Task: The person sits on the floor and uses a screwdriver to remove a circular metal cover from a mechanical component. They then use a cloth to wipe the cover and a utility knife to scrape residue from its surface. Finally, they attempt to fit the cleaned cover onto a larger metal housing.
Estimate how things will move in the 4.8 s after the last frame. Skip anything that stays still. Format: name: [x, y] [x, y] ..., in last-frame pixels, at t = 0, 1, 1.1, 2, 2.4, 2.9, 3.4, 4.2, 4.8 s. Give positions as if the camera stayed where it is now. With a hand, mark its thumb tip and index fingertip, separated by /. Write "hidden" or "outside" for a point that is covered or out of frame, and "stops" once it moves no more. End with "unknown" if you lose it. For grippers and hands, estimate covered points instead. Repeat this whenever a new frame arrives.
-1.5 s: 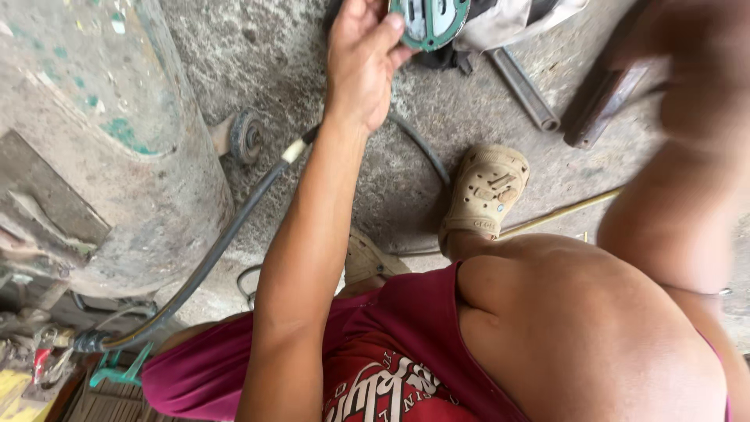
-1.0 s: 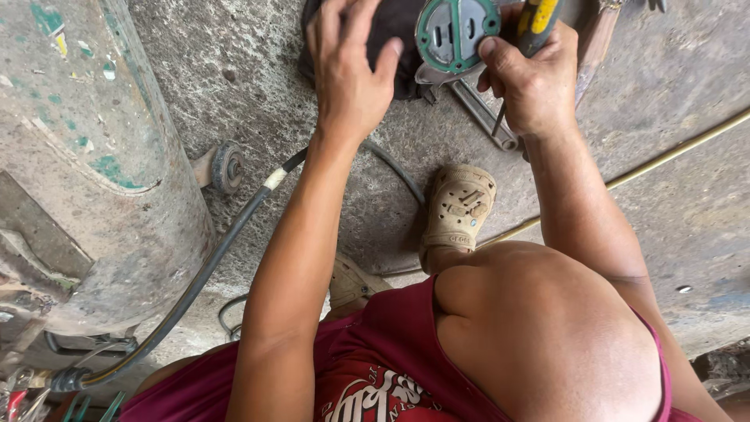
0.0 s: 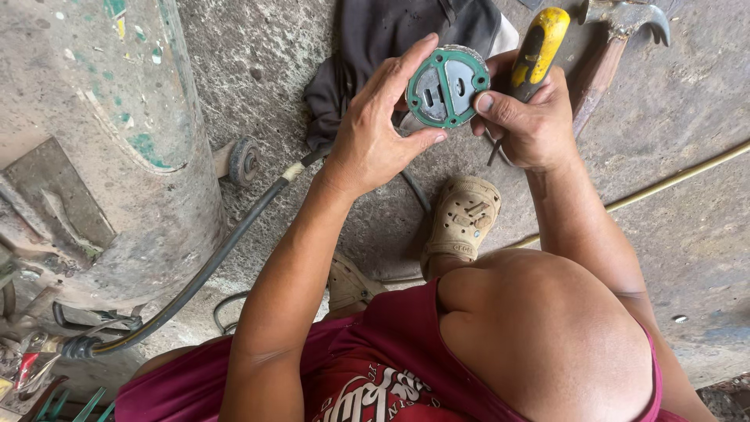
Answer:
round metal valve plate with green gasket: [448, 87] [410, 74] [407, 58] [410, 47] [411, 54] [410, 58] [420, 67] [446, 86] [453, 59]
yellow and black screwdriver: [526, 82] [673, 104] [678, 95] [728, 2] [464, 47] [475, 40] [515, 26] [509, 43] [531, 43]
left hand: [447, 137]/[431, 36] [428, 104]/[383, 33] [430, 87]/[380, 25] [428, 84]/[384, 9] [420, 86]/[389, 19] [424, 89]/[388, 27] [430, 104]/[398, 30] [449, 126]/[433, 44] [428, 86]/[429, 55]
right hand: [478, 98]/[485, 74] [594, 113]/[603, 82] [675, 249]/[698, 204] [607, 15]/outside [443, 63]/[452, 42] [453, 58]/[458, 35] [476, 40]/[479, 11] [468, 69]/[468, 61] [486, 58]/[487, 48]

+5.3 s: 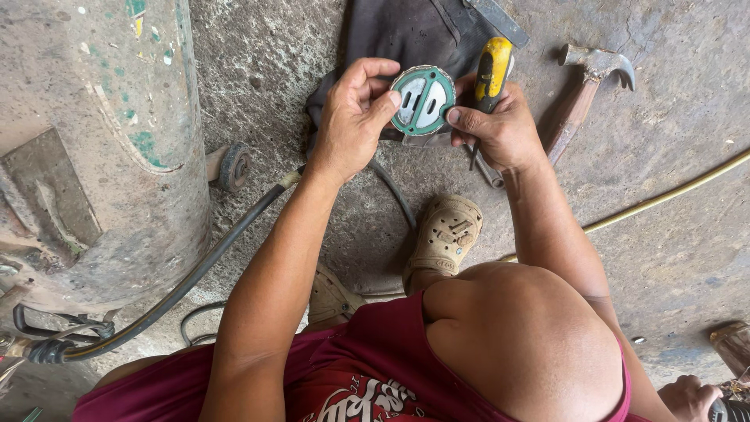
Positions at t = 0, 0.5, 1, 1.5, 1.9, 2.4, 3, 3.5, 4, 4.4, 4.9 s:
round metal valve plate with green gasket: [422, 101] [421, 99] [392, 91] [400, 78] [404, 83] [403, 76] [404, 76] [405, 69] [407, 80] [355, 179] outside
yellow and black screwdriver: [487, 94] [482, 103] [465, 57] [530, 30] [516, 71] [510, 67] [505, 68] [499, 59] [554, 45] [447, 56] [362, 39]
left hand: [398, 95]/[400, 70] [422, 125]/[408, 59] [404, 119]/[386, 50] [421, 97]/[395, 38] [429, 94]/[404, 46] [429, 94]/[408, 47] [428, 93]/[409, 44] [431, 82]/[401, 24] [435, 101]/[395, 35] [400, 209]/[352, 133] outside
right hand: [448, 114]/[453, 94] [445, 119]/[448, 98] [433, 84]/[441, 70] [496, 54]/[517, 30] [474, 86]/[537, 42] [471, 86]/[526, 44] [464, 85]/[516, 45] [454, 74]/[500, 34] [520, 67]/[540, 41] [443, 69]/[450, 20] [445, 39]/outside

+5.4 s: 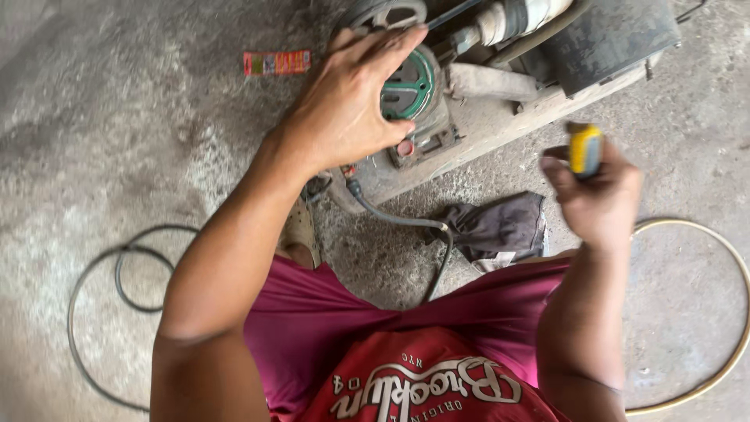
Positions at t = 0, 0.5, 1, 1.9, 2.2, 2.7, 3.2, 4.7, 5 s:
yellow and black screwdriver: [584, 156] [503, 157] [488, 156] [481, 160] [472, 164] [454, 168] [452, 167] stops
left hand: [403, 124]/[416, 22] [406, 133]/[433, 27] [398, 139]/[434, 29] [394, 131]/outside [398, 131]/outside [393, 132]/[422, 3] [388, 126]/[421, 6] [409, 124]/outside [400, 138]/outside
right hand: [548, 158]/[568, 129] [466, 162]/[480, 128] [452, 161]/[464, 126] [445, 167]/[455, 132] [436, 172]/[455, 119] [423, 178]/[443, 112] stops

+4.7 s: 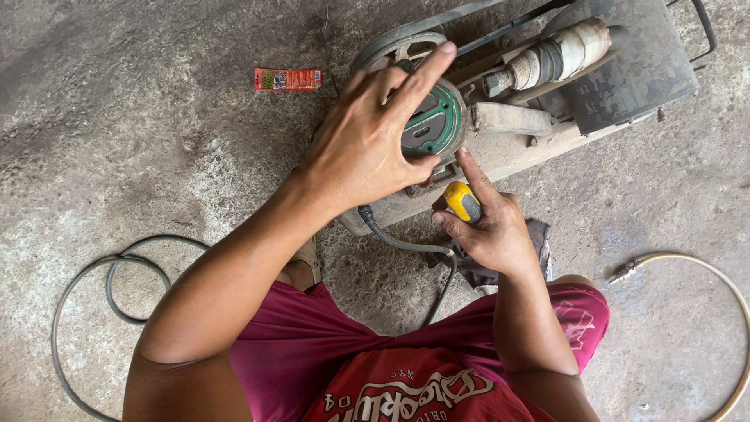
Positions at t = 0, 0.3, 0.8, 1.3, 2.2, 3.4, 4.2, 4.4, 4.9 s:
round metal valve plate with green gasket: [424, 120] [423, 124] [423, 122] [422, 121] [427, 118] [464, 198] [482, 208] [467, 206] [432, 214]
yellow and black screwdriver: [464, 205] [463, 205] [462, 206] [461, 206] hidden [525, 215] [547, 230] [526, 222] [496, 217]
left hand: [428, 160]/[441, 48] [418, 175]/[443, 52] [421, 165]/[442, 50] [415, 163]/[452, 58] [434, 165]/[442, 47] [452, 235]/[524, 192] [465, 215]/[482, 142] [465, 213]/[475, 178] [408, 211]/[410, 173]
right hand: [437, 215]/[464, 149] [438, 216]/[462, 150] [437, 216]/[463, 150] [436, 218]/[462, 149] [436, 218]/[461, 152] [485, 220]/[493, 205] [498, 230]/[512, 212] [477, 234]/[488, 226] [474, 239]/[487, 204]

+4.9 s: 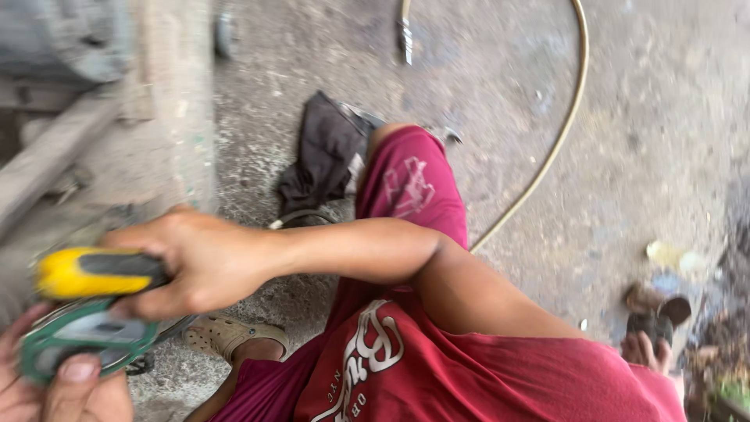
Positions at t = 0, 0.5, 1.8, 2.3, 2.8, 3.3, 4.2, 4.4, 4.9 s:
round metal valve plate with green gasket: [88, 341] [151, 303] [354, 264] [359, 270] [358, 272] [359, 276] [359, 278] [372, 282] [395, 273]
yellow and black screwdriver: [123, 272] [127, 258] [416, 279] [410, 288] [409, 292] [410, 293] [411, 292] [418, 285] [431, 278]
left hand: [88, 352]/[56, 317] [127, 280]/[99, 255] [343, 269]/[349, 245] [350, 278]/[358, 249] [352, 281]/[359, 251] [352, 282]/[361, 254] [354, 283]/[362, 255] [367, 283]/[373, 262] [395, 286]/[401, 251]
right hand: [125, 320]/[93, 281] [160, 284]/[108, 248] [401, 284]/[409, 272] [394, 295]/[400, 276] [395, 300]/[401, 282] [396, 300]/[401, 282] [396, 299]/[403, 282] [400, 293]/[407, 275] [413, 285]/[414, 273]

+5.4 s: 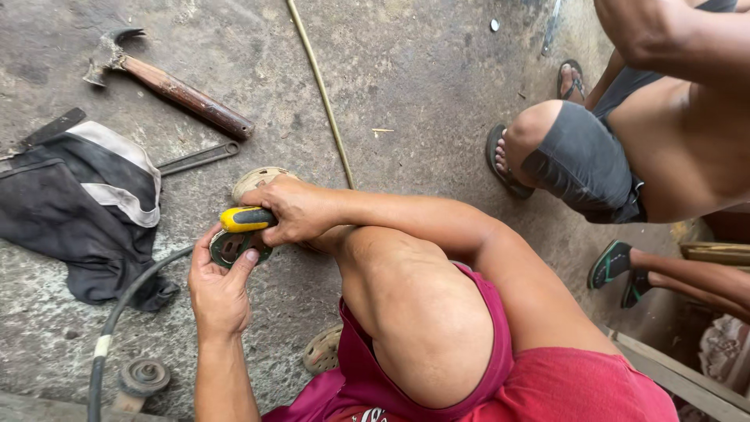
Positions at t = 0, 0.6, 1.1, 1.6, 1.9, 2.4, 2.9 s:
round metal valve plate with green gasket: [239, 245] [239, 240] [227, 217] [231, 215] [239, 217] [236, 216] [418, 197]
yellow and black screwdriver: [260, 218] [274, 204] [312, 151] [310, 166] [312, 167] [306, 166] [306, 166]
left hand: [255, 252]/[224, 221] [254, 245]/[224, 220] [240, 223]/[205, 196] [231, 224]/[208, 197] [241, 228]/[216, 201] [238, 235]/[205, 193] [431, 246]/[383, 162]
right hand: [266, 238]/[257, 218] [269, 229]/[266, 201] [317, 165]/[308, 143] [325, 177]/[309, 154] [329, 180]/[310, 152] [281, 201]/[250, 173] [432, 202]/[426, 165]

